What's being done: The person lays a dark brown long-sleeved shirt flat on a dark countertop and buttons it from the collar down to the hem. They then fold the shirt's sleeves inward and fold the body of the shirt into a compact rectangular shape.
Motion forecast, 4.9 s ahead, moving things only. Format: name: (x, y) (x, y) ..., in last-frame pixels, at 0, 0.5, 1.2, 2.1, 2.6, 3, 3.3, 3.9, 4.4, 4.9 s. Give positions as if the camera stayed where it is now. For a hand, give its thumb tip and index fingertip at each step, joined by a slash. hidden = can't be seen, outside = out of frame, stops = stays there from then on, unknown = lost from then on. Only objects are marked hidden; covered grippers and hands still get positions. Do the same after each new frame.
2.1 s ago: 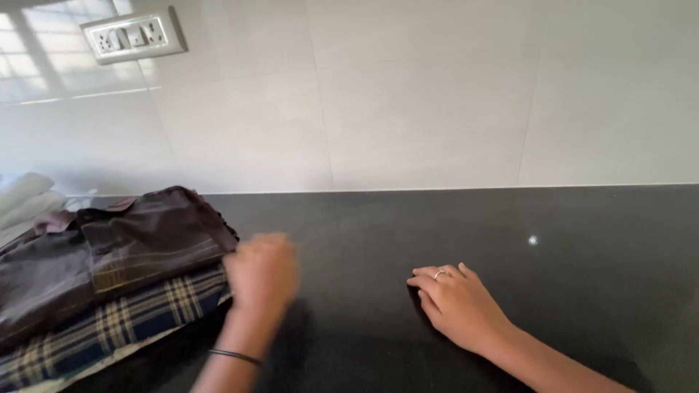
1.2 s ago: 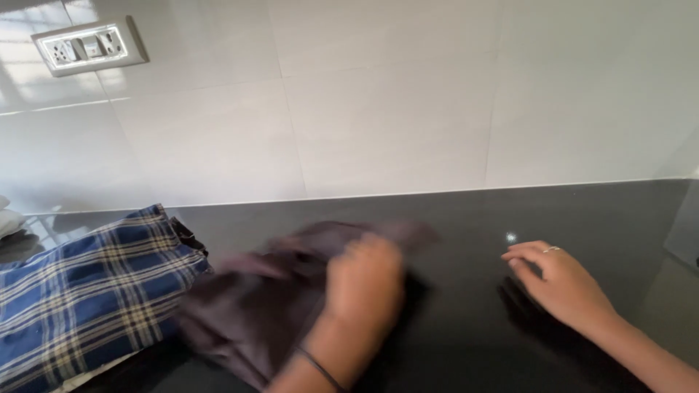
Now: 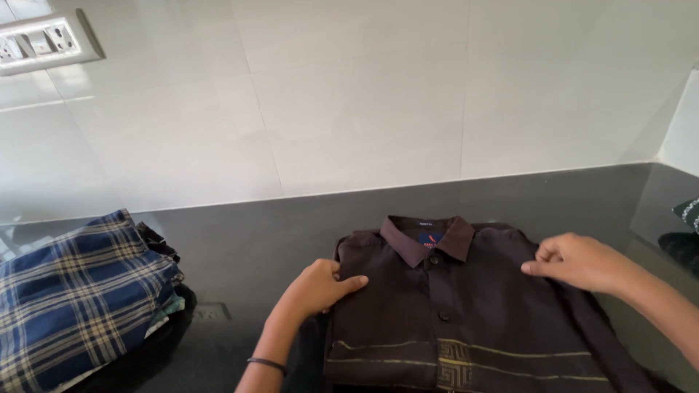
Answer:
dark brown long-sleeved shirt: (453, 322) (449, 318) (457, 248) (461, 266) (456, 292) (456, 265) (445, 261) (441, 308) (439, 300) (444, 313)
left hand: (366, 280)/(336, 298) (374, 257)/(379, 259) (328, 271)/(333, 247) (326, 233)/(347, 238) (353, 295)/(319, 330) (346, 259)/(348, 276) (372, 260)/(345, 239) (342, 242)/(345, 274) (377, 296)/(362, 248) (367, 250)/(363, 253)
right hand: (523, 276)/(547, 280) (499, 253)/(494, 252) (555, 230)/(567, 223) (573, 206)/(565, 196) (539, 247)/(563, 270) (546, 234)/(539, 251) (515, 265)/(525, 227) (549, 213)/(502, 233) (504, 306)/(489, 267) (527, 241)/(513, 247)

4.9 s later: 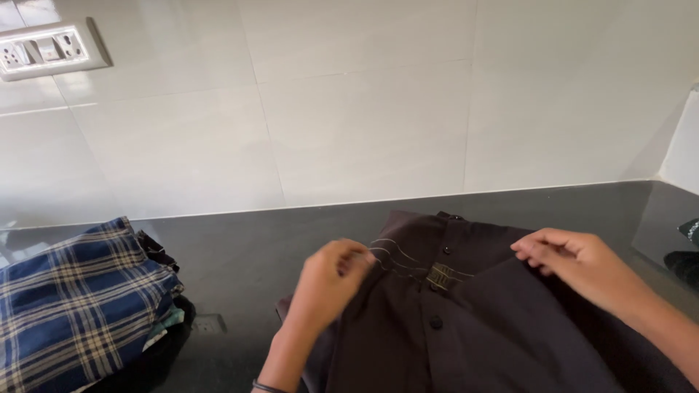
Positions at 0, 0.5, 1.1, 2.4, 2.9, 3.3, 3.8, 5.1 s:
dark brown long-sleeved shirt: (448, 317) (457, 316) (450, 320) (446, 317) (433, 312) (437, 319) (439, 319) (450, 307)
left hand: (369, 252)/(363, 255) (342, 292)/(332, 277) (335, 281)/(323, 240) (372, 327)/(349, 274) (319, 279)/(298, 272) (437, 350)/(399, 351) (353, 259)/(333, 265) (278, 268)/(269, 247)
right hand: (529, 245)/(515, 251) (545, 252)/(561, 273) (585, 303)/(567, 273) (595, 262)/(590, 239) (509, 309)/(498, 270) (523, 369)/(510, 363) (508, 238)/(506, 244) (514, 269)/(505, 243)

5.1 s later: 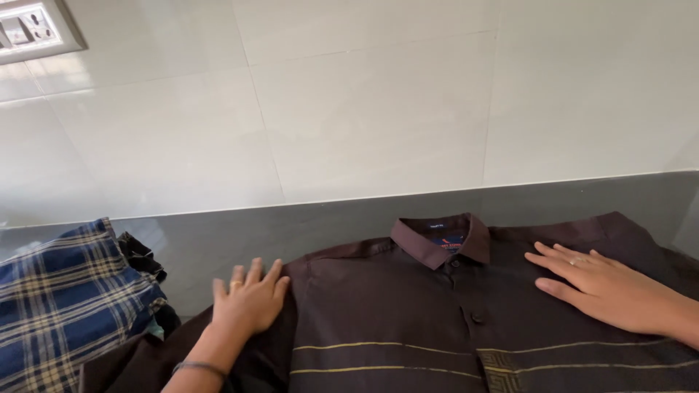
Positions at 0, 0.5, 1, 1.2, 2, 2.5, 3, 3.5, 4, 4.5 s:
dark brown long-sleeved shirt: (470, 327) (476, 321) (475, 321) (477, 321) (483, 348) (481, 347) (486, 348) stops
left hand: (284, 281)/(276, 257) (476, 282)/(461, 267) (455, 258)/(450, 261) (453, 258)/(447, 261) (454, 253)/(449, 252) (455, 257)/(453, 255) (452, 259)/(449, 257) (452, 256)/(448, 256) (452, 264)/(451, 257) (460, 263)/(453, 275)
right hand: (542, 287)/(530, 256) (477, 270)/(477, 290) (473, 265)/(463, 265) (470, 265)/(467, 270) (462, 260)/(461, 269) (462, 266)/(470, 274) (462, 267)/(461, 263) (460, 275)/(456, 264) (464, 269)/(469, 265) (488, 256)/(472, 268)

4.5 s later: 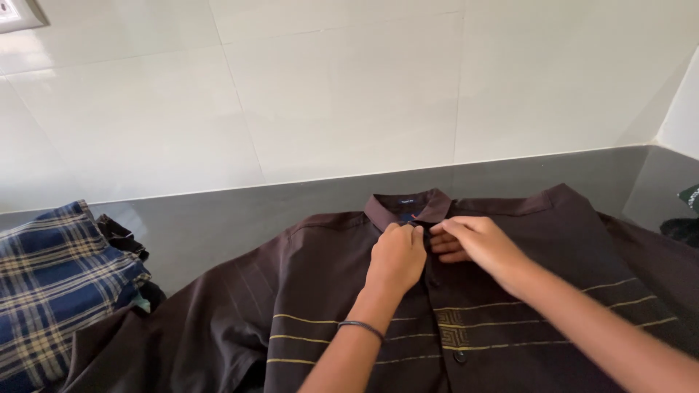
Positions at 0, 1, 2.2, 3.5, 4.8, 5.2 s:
dark brown long-sleeved shirt: (442, 309) (440, 309) (440, 309) (422, 274) (406, 259) (415, 267)
left hand: (420, 228)/(414, 240) (426, 273)/(423, 270) (426, 280)/(424, 279) (346, 281)/(318, 245) (411, 272)/(404, 266) (409, 257)/(398, 260)
right hand: (445, 219)/(432, 232) (433, 272)/(441, 279) (439, 266)/(444, 281) (504, 268)/(515, 231) (423, 262)/(419, 265) (417, 255)/(413, 260)

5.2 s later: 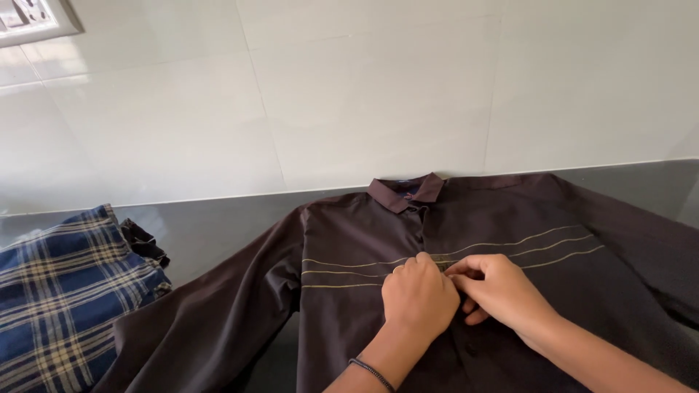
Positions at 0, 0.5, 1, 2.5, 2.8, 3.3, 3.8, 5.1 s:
dark brown long-sleeved shirt: (448, 287) (441, 287) (443, 290) (449, 292) (447, 295) (450, 305) (449, 296) (457, 297)
left hand: (442, 275)/(428, 278) (437, 267)/(431, 269) (438, 268)/(432, 269) (469, 342)/(447, 342) (469, 339)/(462, 343) (470, 345)/(464, 338) (471, 342)/(463, 339) (265, 391)/(237, 356)
right hand: (451, 274)/(445, 279) (445, 272)/(446, 283) (443, 270)/(447, 282) (477, 313)/(478, 317) (480, 341)/(468, 335) (481, 339)/(479, 351) (477, 349)/(480, 351) (666, 342)/(695, 295)

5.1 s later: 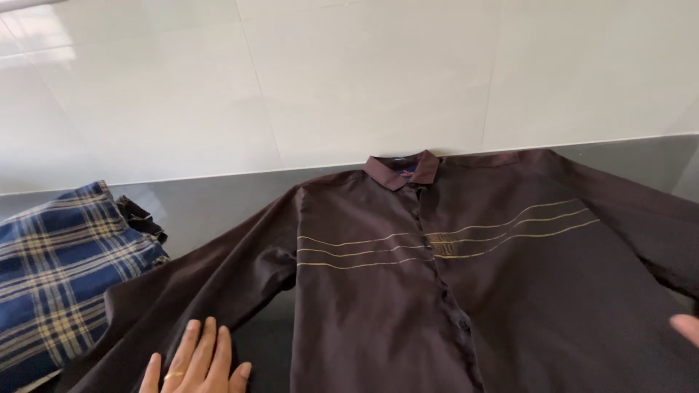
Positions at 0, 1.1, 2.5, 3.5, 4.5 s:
dark brown long-sleeved shirt: (446, 278) (429, 270) (434, 267) (432, 265) (429, 260)
left hand: (258, 366)/(231, 334) (339, 271)/(301, 238) (429, 255)/(423, 253) (428, 258)/(426, 258) (457, 330)/(431, 308)
right hand: (640, 317)/(670, 273) (509, 256)/(513, 217) (440, 263)/(438, 268) (435, 273)/(434, 264) (468, 329)/(469, 325)

